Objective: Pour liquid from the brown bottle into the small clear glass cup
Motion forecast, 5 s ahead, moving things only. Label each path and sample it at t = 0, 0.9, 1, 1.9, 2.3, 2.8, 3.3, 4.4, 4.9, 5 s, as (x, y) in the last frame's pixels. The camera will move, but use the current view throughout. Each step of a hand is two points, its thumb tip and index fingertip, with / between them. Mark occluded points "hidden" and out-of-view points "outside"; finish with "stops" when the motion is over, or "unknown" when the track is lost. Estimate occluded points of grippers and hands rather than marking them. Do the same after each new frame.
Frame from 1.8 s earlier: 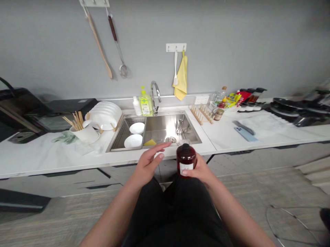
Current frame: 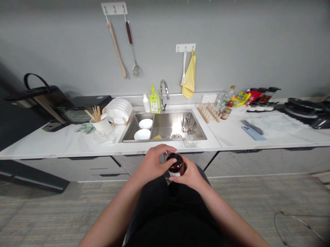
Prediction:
brown bottle with white label: (176, 165) (177, 155) (177, 154) (170, 151) (166, 154) (146, 150) (149, 136) (163, 118) stops
small black bottle cap: (173, 156) (114, 138) (116, 136) (119, 135) stops
small clear glass cup: (190, 141) (190, 141) (190, 141) (190, 141) (190, 141) (190, 141) (189, 134) (173, 120) stops
left hand: (174, 159)/(177, 153) (119, 138)/(117, 138) (120, 137)/(118, 137) (172, 165)/(169, 147) (171, 164)/(166, 147) (154, 157)/(146, 147) (155, 142)/(149, 134) (165, 123)/(162, 116) stops
right hand: (169, 178)/(172, 158) (171, 165)/(174, 150) (171, 163)/(174, 149) (164, 161)/(168, 146) (162, 168)/(165, 143) (191, 149)/(194, 131) (187, 139)/(189, 130) (172, 123)/(173, 118) stops

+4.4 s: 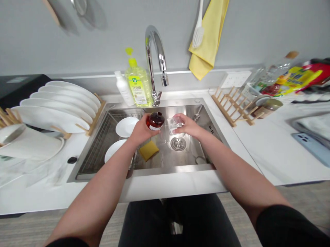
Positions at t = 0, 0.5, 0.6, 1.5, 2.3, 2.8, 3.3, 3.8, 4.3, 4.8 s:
left hand: (160, 132)/(153, 118) (161, 133)/(157, 119) (161, 133)/(157, 119) (156, 134)/(157, 119) (154, 133)/(157, 118) stops

